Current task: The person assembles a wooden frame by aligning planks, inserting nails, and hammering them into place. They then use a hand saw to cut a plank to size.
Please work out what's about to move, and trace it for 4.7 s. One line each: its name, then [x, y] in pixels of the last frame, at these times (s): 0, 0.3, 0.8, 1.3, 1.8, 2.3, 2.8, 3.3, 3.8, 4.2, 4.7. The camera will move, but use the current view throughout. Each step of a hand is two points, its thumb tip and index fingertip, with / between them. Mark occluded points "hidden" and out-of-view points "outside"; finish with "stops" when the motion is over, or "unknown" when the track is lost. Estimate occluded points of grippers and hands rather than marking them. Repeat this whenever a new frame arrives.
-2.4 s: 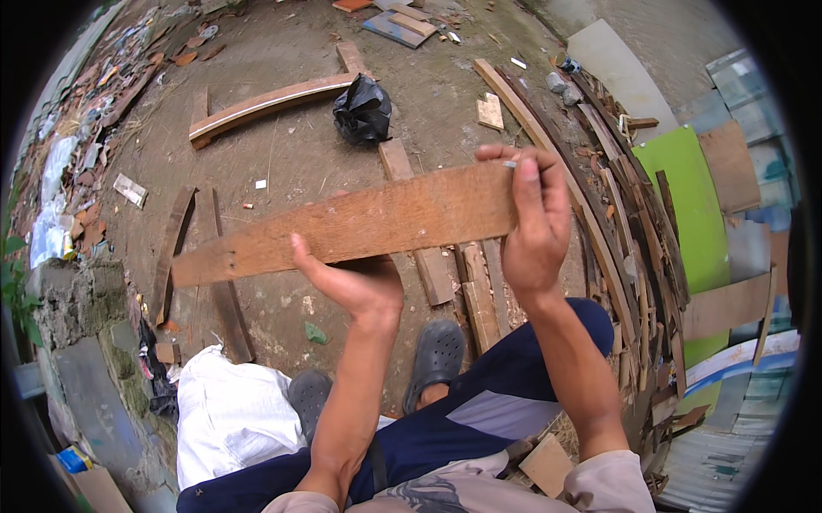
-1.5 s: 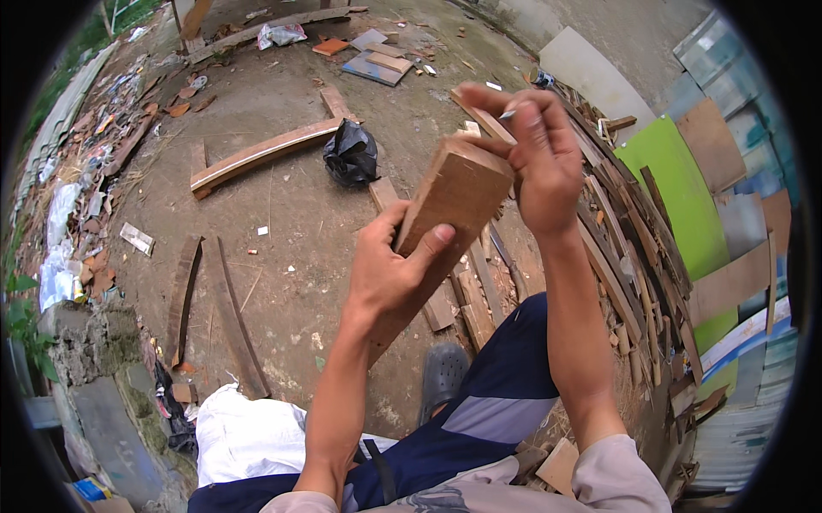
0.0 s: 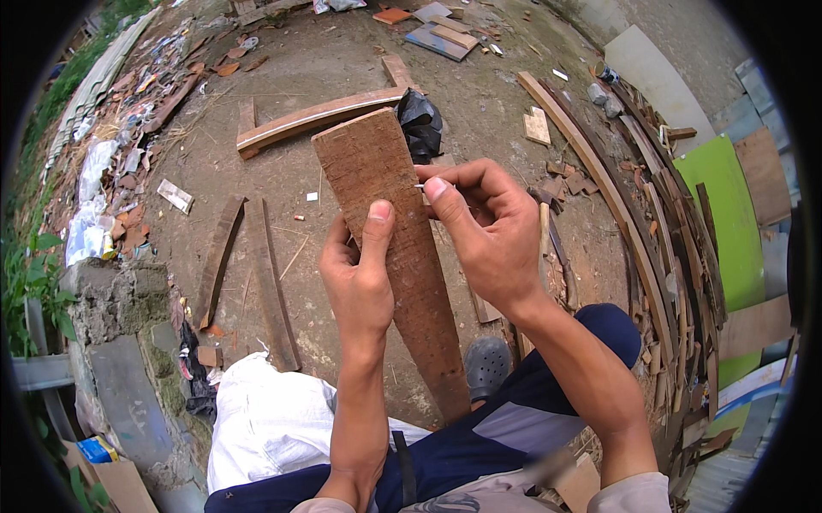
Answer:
reddish-brown wooden plank: [408, 272] [410, 270] [413, 268] [408, 201] [431, 223] [433, 246] [394, 231] [372, 236] [374, 232] [374, 225] [370, 236]
left hand: [379, 204]/[385, 199] [385, 207]/[384, 202] [383, 204]/[379, 200] [495, 177]/[482, 134] [444, 212]/[395, 206] [387, 218]/[384, 248] [382, 220]/[368, 260] [339, 245]/[349, 256] [325, 237]/[342, 241] [318, 238]/[330, 230] [319, 243]/[334, 244]
right hand: [433, 186]/[429, 183] [425, 194]/[426, 188] [439, 178]/[434, 177] [587, 122]/[563, 120] [567, 199]/[564, 205] [558, 254]/[549, 263] [555, 250]/[550, 260] [547, 244]/[543, 254] [548, 212]/[543, 222] [528, 194]/[518, 197] [509, 195]/[505, 196]

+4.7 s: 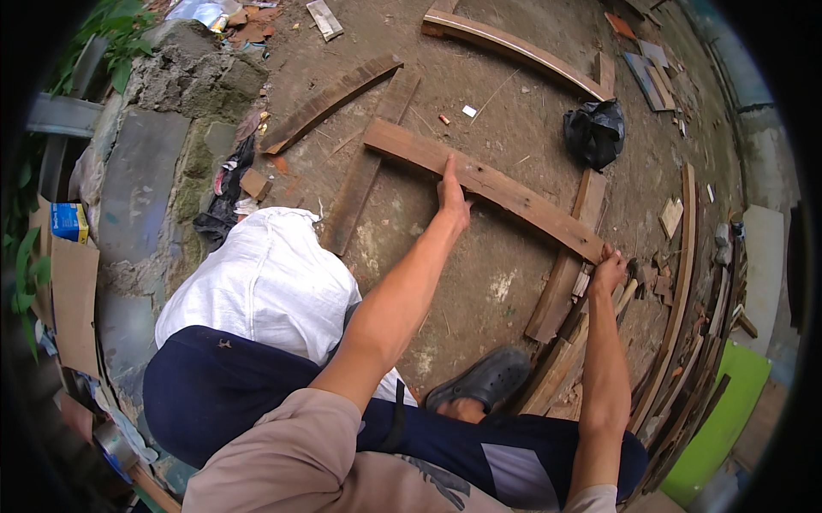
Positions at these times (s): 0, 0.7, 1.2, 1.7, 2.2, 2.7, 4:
left hand: [447, 155]/[452, 166] [459, 159]/[447, 176] [427, 146]/[411, 157] [365, 128]/[349, 131] [366, 127]/[343, 129] [367, 129]/[345, 130] [358, 123]/[335, 123]
right hand: [618, 250]/[612, 247] [612, 239]/[605, 239] [603, 243]/[600, 248] [593, 246]/[587, 249] stops

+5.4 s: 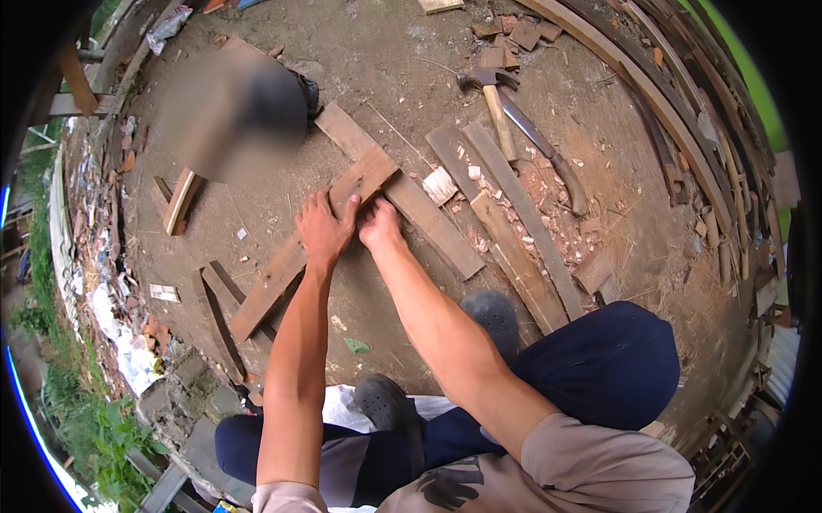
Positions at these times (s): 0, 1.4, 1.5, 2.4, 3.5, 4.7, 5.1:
reddish-brown wooden plank: [301, 246] [306, 234] [308, 232] hidden [308, 240] [320, 264] [318, 260]
right hand: [376, 190]/[367, 187] [383, 187]/[377, 181] [381, 188]/[377, 182] [377, 190]/[377, 184] [393, 194]/[390, 190] [384, 169]/[386, 177] [377, 163]/[376, 169]

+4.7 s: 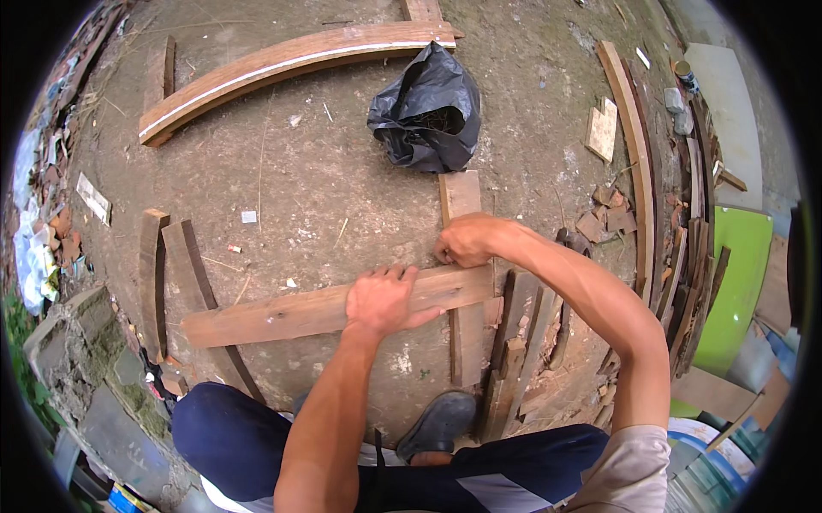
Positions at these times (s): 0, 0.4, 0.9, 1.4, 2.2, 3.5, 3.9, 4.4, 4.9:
reddish-brown wooden plank: [337, 308] [337, 303] [336, 303] [338, 303] [334, 307] [358, 337] stops
left hand: [440, 311]/[410, 268] [439, 307]/[408, 265] [439, 306]/[410, 264] [437, 307]/[408, 265] [433, 304]/[420, 272] [434, 334]/[421, 313] [441, 322]/[413, 300] [449, 320]/[412, 295] [449, 322]/[412, 294]
right hand: [458, 257]/[451, 261] [456, 247]/[450, 249] [455, 246]/[451, 247] [456, 251]/[449, 250] [483, 273]/[474, 265] [459, 338]/[464, 339] [464, 335]/[467, 333] [458, 331]/[458, 329] [459, 333]/[459, 333]

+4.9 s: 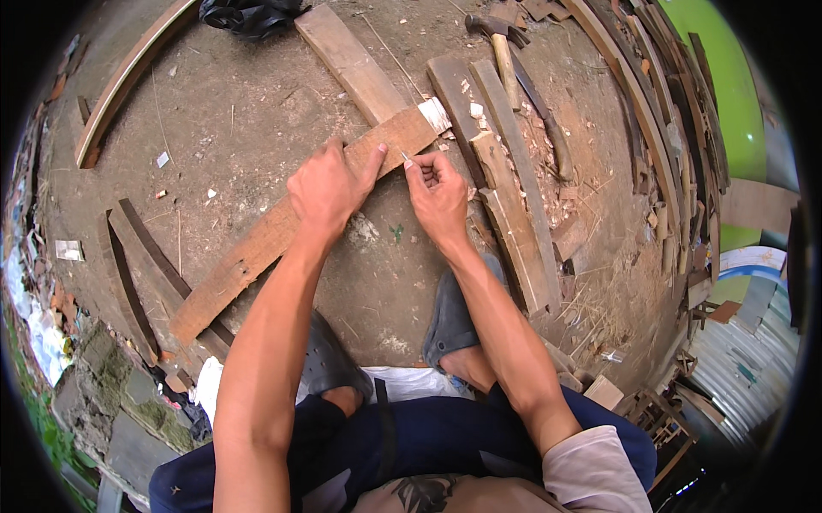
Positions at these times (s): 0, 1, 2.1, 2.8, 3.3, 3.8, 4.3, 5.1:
small metal nail: [406, 156] [404, 156] [402, 158] [408, 171] [399, 155] [417, 173] [398, 151] [429, 201]
right hand: [409, 164]/[412, 168] [407, 163]/[413, 164] [405, 164]/[412, 164] [415, 180]/[420, 180] [405, 165]/[410, 164] [423, 182]/[428, 182] [403, 158]/[410, 159] [431, 196]/[433, 193]

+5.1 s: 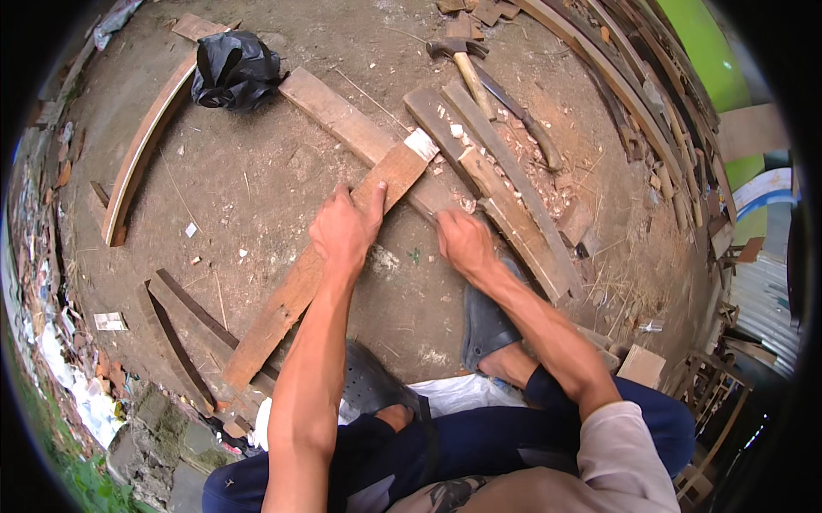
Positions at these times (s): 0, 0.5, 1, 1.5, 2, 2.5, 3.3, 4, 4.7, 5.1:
reddish-brown wooden plank: [321, 254] [317, 252] [311, 265] [310, 267] [269, 282] [192, 231] [230, 217] [204, 234] [295, 171] [343, 165]
small metal nail: [434, 218] hidden hidden hidden hidden [95, 166] [89, 147] [333, 96] hidden hidden
left hand: [381, 183]/[345, 197] [381, 182]/[345, 193] [379, 217]/[357, 213] [277, 307]/[297, 298] [227, 276]/[232, 295] [214, 193]/[173, 235] [268, 187]/[211, 216] [225, 198]/[182, 217] [316, 145]/[278, 145] [379, 150]/[333, 134]
right hand: [435, 213]/[436, 210] [421, 203]/[423, 201] [392, 172]/[394, 164] [323, 215]/[329, 203] [322, 194]/[334, 186] [99, 161]/[97, 140] [89, 131]/[105, 112] [326, 100]/[333, 101] [362, 188]/[365, 183] [409, 220]/[386, 185]

